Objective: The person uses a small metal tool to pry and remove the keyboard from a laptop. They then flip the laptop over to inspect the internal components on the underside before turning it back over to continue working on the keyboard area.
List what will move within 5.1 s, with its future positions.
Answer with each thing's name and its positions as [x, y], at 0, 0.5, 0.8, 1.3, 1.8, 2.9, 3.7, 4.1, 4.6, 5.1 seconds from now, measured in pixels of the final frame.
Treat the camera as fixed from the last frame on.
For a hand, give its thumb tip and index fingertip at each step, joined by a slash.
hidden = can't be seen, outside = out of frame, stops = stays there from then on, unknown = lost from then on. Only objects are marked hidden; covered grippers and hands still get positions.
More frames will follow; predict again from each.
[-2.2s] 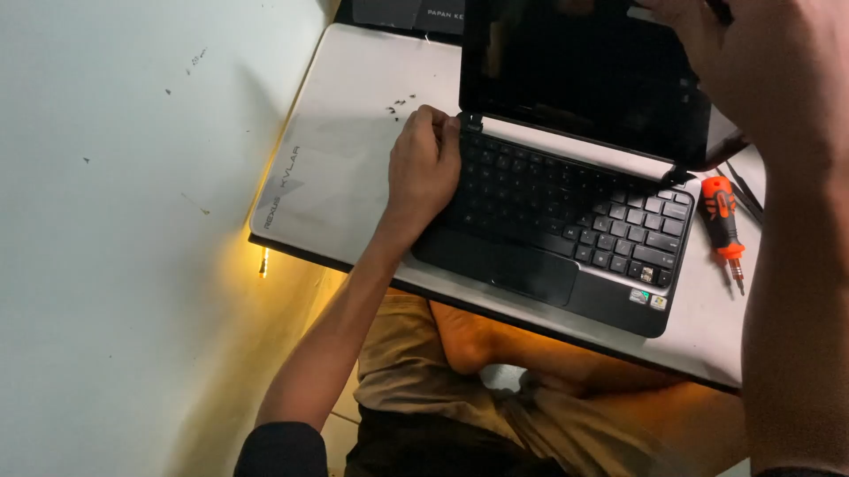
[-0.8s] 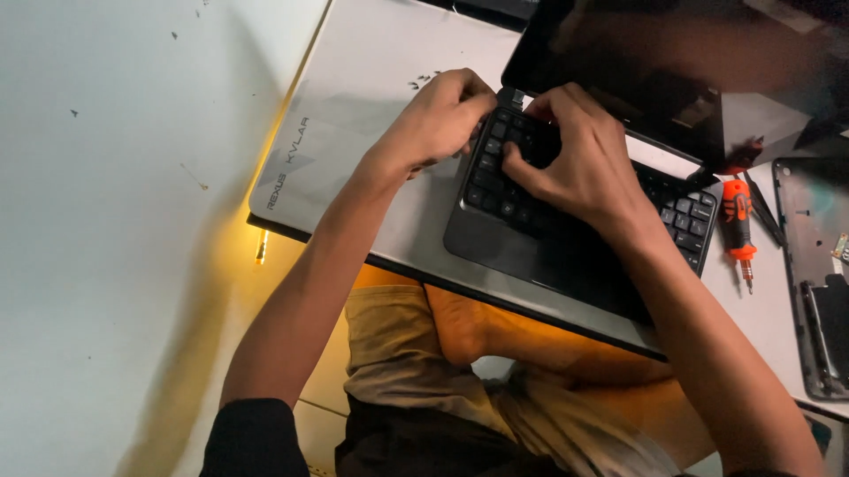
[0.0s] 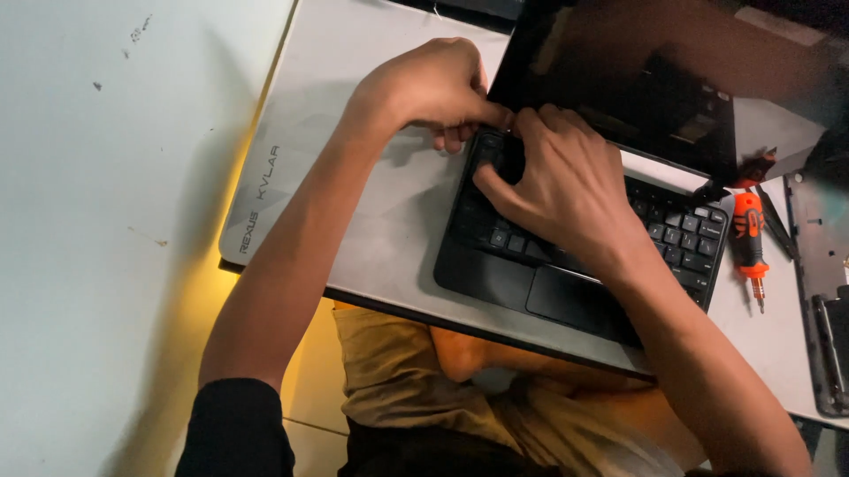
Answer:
left hand: [505, 125]/[466, 136] [505, 115]/[462, 126] [498, 115]/[456, 117] [508, 114]/[465, 128] [518, 116]/[472, 134] [494, 163]/[489, 134] [489, 155]/[484, 129] stops
right hand: [489, 167]/[525, 145] [486, 160]/[530, 151] [477, 148]/[524, 144] [470, 150]/[526, 146] [469, 151]/[522, 141] [489, 184]/[510, 147] [492, 175]/[508, 146] [493, 179]/[508, 145] [503, 170]/[511, 139] [504, 168]/[498, 144]

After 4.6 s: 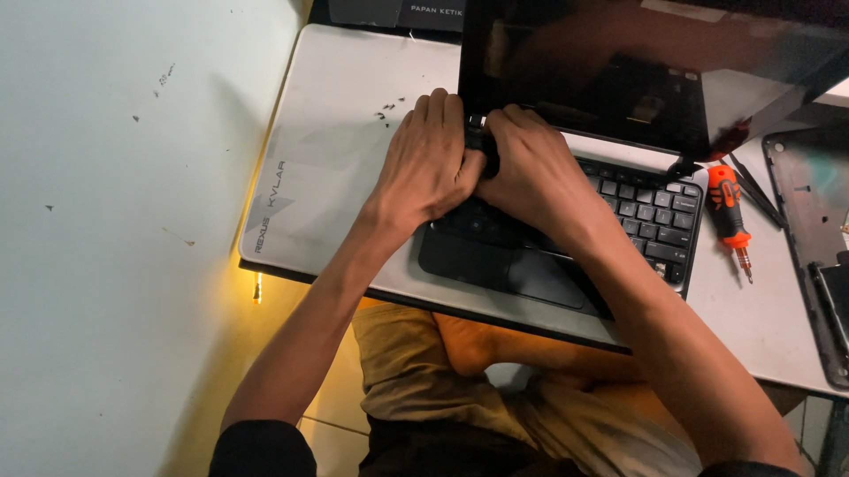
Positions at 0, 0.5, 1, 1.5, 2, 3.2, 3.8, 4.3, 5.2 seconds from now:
left hand: [469, 154]/[461, 130] [470, 151]/[461, 135] [470, 152]/[462, 134] [471, 153]/[461, 133] [468, 157]/[460, 134] [471, 161]/[464, 143] [462, 155]/[461, 157] [448, 155]/[451, 171] [437, 152]/[447, 166]
right hand: [480, 166]/[487, 139] [481, 165]/[474, 144] [477, 169]/[476, 141] [479, 174]/[474, 132] [478, 176]/[472, 140] [458, 173]/[475, 137] [450, 171]/[475, 142] [450, 141]/[478, 146] [457, 149]/[477, 146]

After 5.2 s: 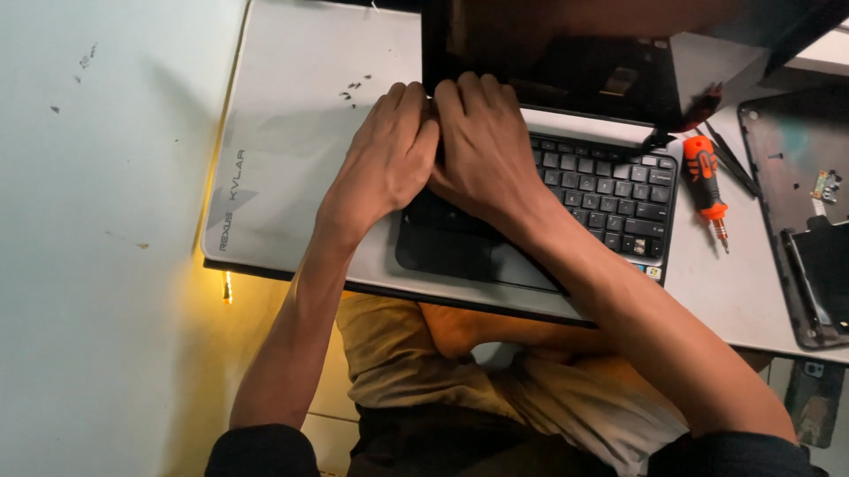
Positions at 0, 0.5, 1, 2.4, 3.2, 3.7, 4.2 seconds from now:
small black laptop: [545, 146] [547, 152] [543, 151] [540, 154] [561, 157] [554, 140] [554, 140]
black curved-tip tweezers: [731, 162] [731, 162] [731, 162] [731, 162] [734, 157] [681, 246] [660, 249]
left hand: [407, 133]/[419, 147] [426, 129]/[425, 132] [423, 133]/[427, 140] [431, 123]/[427, 125] [602, 268]/[625, 180] [594, 241]/[630, 171] [594, 224]/[637, 166]
right hand: [428, 128]/[449, 124] [430, 152]/[439, 132] [405, 157]/[443, 134] [607, 189]/[622, 185] [717, 164]/[732, 146] [665, 253]/[671, 241] [656, 263]/[659, 246]

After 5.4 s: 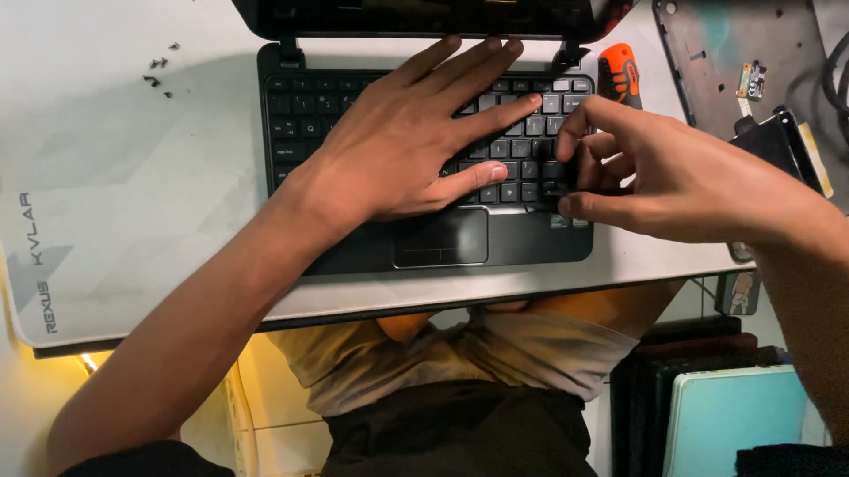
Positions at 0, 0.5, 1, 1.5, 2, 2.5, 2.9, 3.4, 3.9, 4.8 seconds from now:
black curved-tip tweezers: [577, 197] [573, 203] [581, 225] [584, 229] [579, 210] [580, 216] [584, 224] [581, 226] [578, 228] [569, 203]
left hand: [504, 173]/[541, 96] [508, 191]/[526, 82] [509, 225]/[524, 76] [509, 195]/[518, 75] [510, 192]/[516, 76] [513, 196]/[513, 74] [514, 193]/[517, 73] [514, 193]/[519, 72] [514, 193]/[518, 72] [518, 170]/[512, 71]
right hand: [563, 209]/[568, 170] [562, 219]/[573, 172] [561, 222]/[586, 186] [557, 226]/[591, 193] [562, 217]/[587, 168] [557, 220]/[600, 187] [558, 224]/[600, 208] [559, 220]/[588, 214] [557, 216]/[586, 221] [558, 214]/[564, 159]

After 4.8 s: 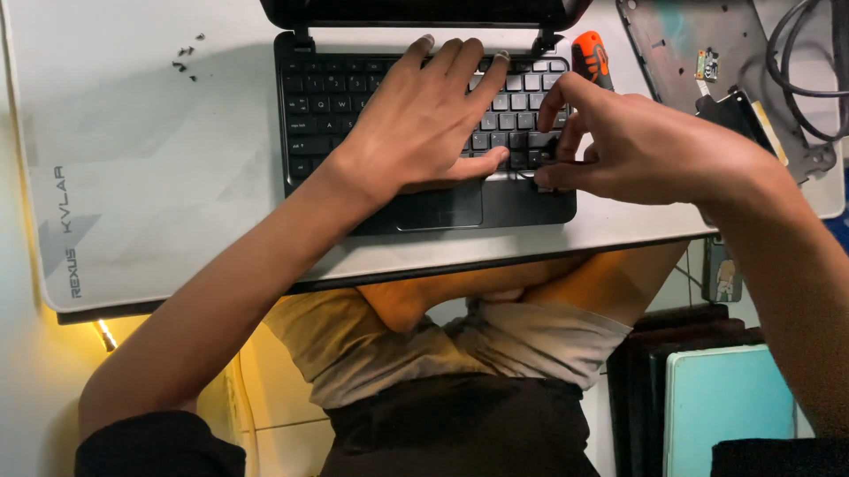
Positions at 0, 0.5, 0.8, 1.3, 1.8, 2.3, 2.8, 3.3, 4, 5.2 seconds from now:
black curved-tip tweezers: [554, 168] [542, 159] [550, 158] [558, 179] [561, 192] [573, 164] [598, 85] [573, 53] [398, 34] [349, 38]
left hand: [508, 150]/[499, 59] [510, 154]/[497, 57] [508, 155]/[499, 58] [509, 152]/[503, 57] [515, 151]/[502, 55] [512, 162]/[503, 52] [519, 145]/[492, 51] [515, 124]/[483, 62] [332, 121]/[273, 53] [321, 90]/[275, 52]
right hand: [546, 183]/[549, 135] [541, 173]/[549, 125] [537, 178]/[556, 138] [531, 181]/[578, 172] [531, 182]/[579, 190] [548, 160]/[588, 160] [579, 88]/[578, 79] [570, 58]/[565, 52] [396, 48]/[390, 40] [332, 38]/[330, 30]

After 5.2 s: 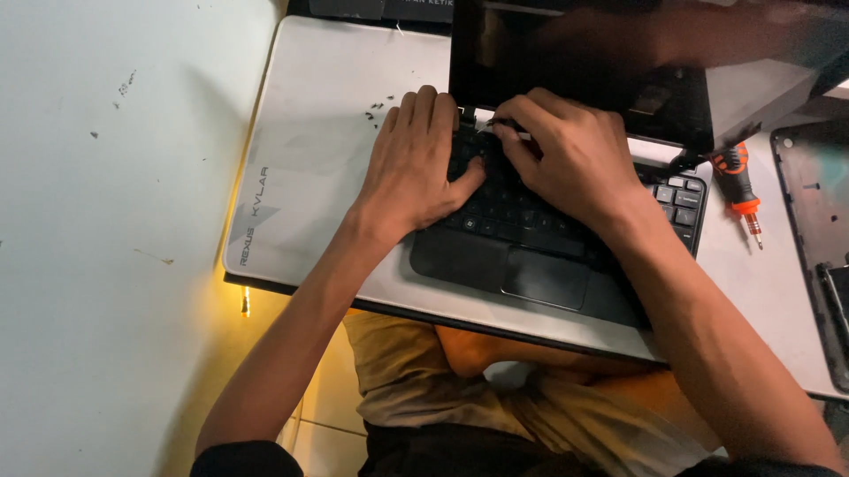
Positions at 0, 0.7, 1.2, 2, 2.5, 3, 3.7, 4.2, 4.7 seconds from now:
small black laptop: [577, 167] [565, 166] [552, 163] [536, 147] [528, 141] [526, 143] [527, 147] [530, 149] [544, 152]
black curved-tip tweezers: [517, 129] [490, 127] [484, 127] [471, 123] [467, 125] hidden hidden [467, 122] [472, 128]
left hand: [477, 160]/[452, 125] [479, 17]/[440, 64] [468, 17]/[419, 64] [460, 19]/[434, 74] [456, 20]/[438, 76] [452, 19]/[447, 77] [452, 16]/[450, 75] [458, 19]/[439, 73] [424, 52]/[423, 69]
right hand: [503, 126]/[504, 119] [481, 122]/[469, 128] [472, 126]/[463, 132] [467, 124]/[449, 128] [461, 127]/[447, 130] [468, 124]/[446, 123] [474, 115]/[452, 120] [472, 128]/[451, 126] [461, 128]/[452, 125]

